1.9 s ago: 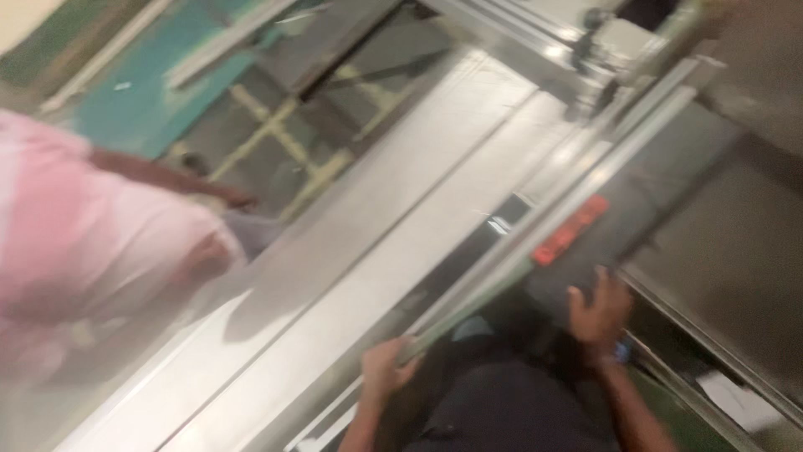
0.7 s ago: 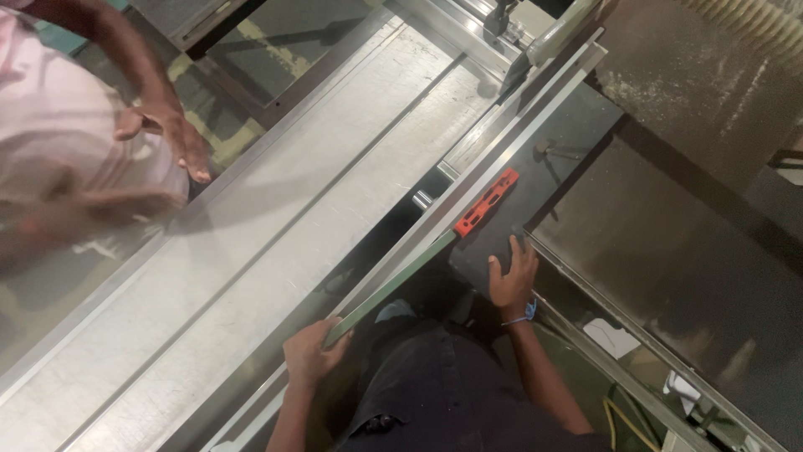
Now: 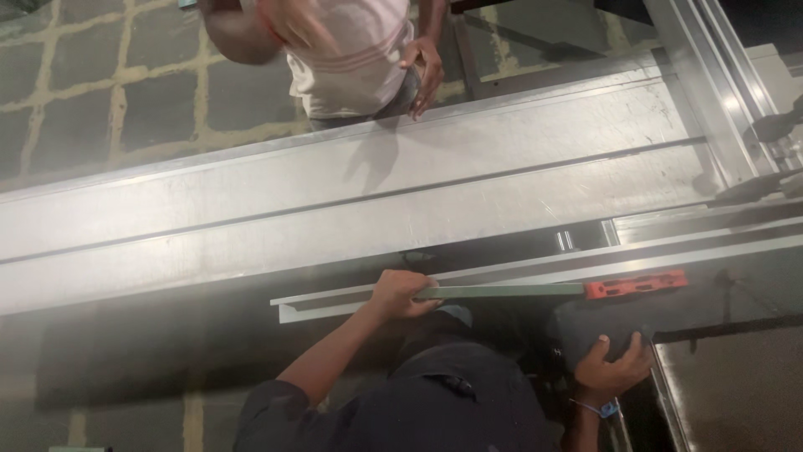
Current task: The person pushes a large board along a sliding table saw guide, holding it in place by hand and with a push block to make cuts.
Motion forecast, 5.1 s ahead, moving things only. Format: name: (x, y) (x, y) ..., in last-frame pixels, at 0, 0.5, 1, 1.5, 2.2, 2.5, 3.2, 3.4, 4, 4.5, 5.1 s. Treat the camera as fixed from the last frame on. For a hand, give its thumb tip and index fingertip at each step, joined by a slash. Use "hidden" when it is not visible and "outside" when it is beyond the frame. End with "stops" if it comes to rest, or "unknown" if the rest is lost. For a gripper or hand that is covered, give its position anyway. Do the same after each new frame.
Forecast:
green push stick with red handle: (555, 289) (556, 288) (564, 290) (555, 291) (555, 292) (555, 292) (550, 299) (555, 309) (550, 300) stops
left hand: (438, 302)/(433, 289) (441, 300)/(436, 287) (441, 306)/(435, 291) (441, 304)/(437, 293) (441, 305)/(436, 293) (441, 306)/(436, 294) (435, 309)/(431, 294) (442, 319)/(438, 305) (446, 313)/(443, 295) stops
right hand: (603, 340)/(633, 337) (603, 337)/(634, 333) (603, 337)/(634, 335) (604, 340)/(632, 338) (604, 342)/(633, 339) (605, 341)/(636, 338) (599, 341)/(631, 337) (605, 360)/(638, 358) (613, 347)/(644, 341) stops

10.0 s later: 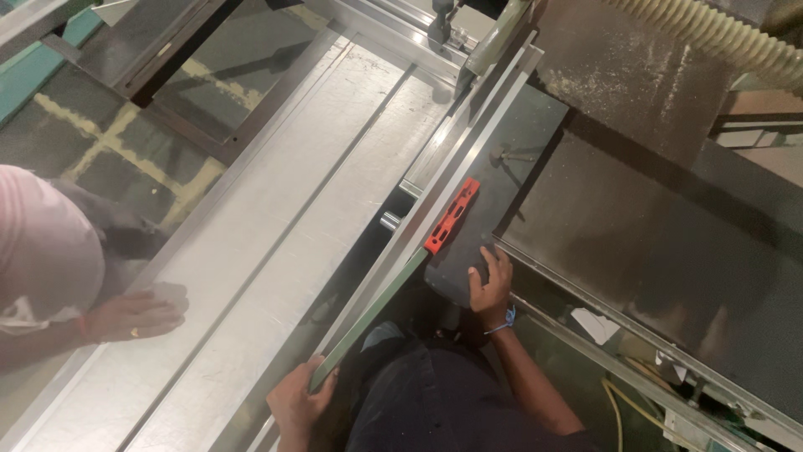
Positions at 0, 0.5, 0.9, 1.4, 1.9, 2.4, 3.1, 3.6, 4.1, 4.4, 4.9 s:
right hand: (474, 270)/(485, 249) (473, 272)/(484, 251) (473, 274)/(484, 253) (478, 276)/(490, 256) (477, 277)/(488, 256) (477, 278)/(488, 258) (477, 278)/(487, 258) (475, 279)/(486, 259) (476, 279)/(487, 258) (473, 278)/(487, 258) outside

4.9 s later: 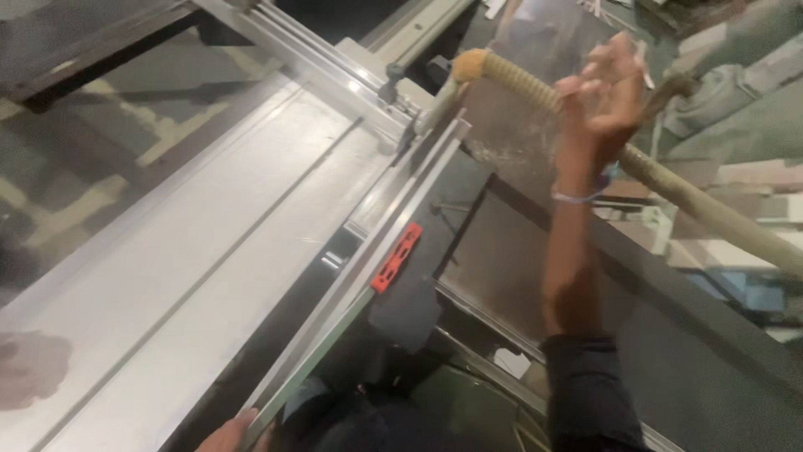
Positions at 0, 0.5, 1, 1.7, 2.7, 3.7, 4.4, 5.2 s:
left hand: (266, 413)/(257, 401) (274, 416)/(264, 405) (284, 419)/(269, 407) (282, 415)/(268, 409) stops
right hand: (563, 68)/(619, 28) (457, 220)/(465, 194) (414, 307)/(438, 284) (415, 310)/(433, 288) stops

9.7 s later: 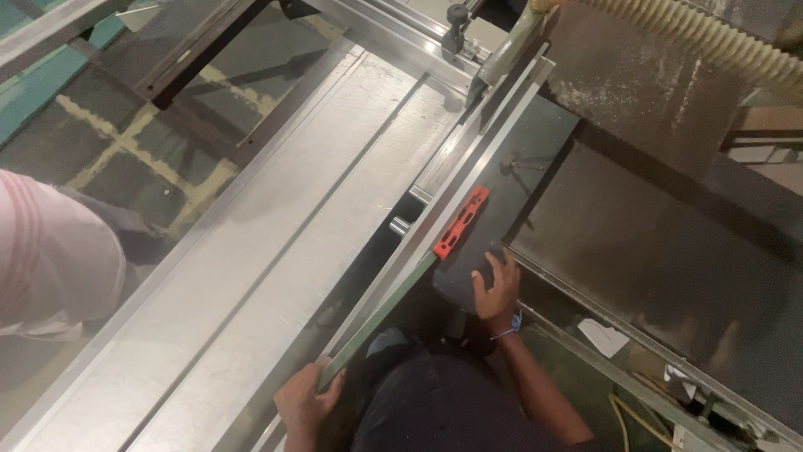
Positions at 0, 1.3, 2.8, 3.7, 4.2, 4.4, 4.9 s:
green push stick with red handle: (408, 284) (425, 294) (407, 298) (407, 309) (415, 305) (416, 298) (422, 281)
left hand: (342, 368)/(328, 361) (352, 384)/(335, 378) (338, 378)/(324, 372) (339, 389)/(325, 381) (345, 393)/(328, 385) (347, 385)/(330, 378) (353, 363)/(339, 354)
right hand: (476, 272)/(489, 253) (491, 280)/(505, 264) (477, 290)/(490, 270) (478, 296)/(489, 277) (483, 298)/(496, 279) (494, 275)/(521, 249) outside

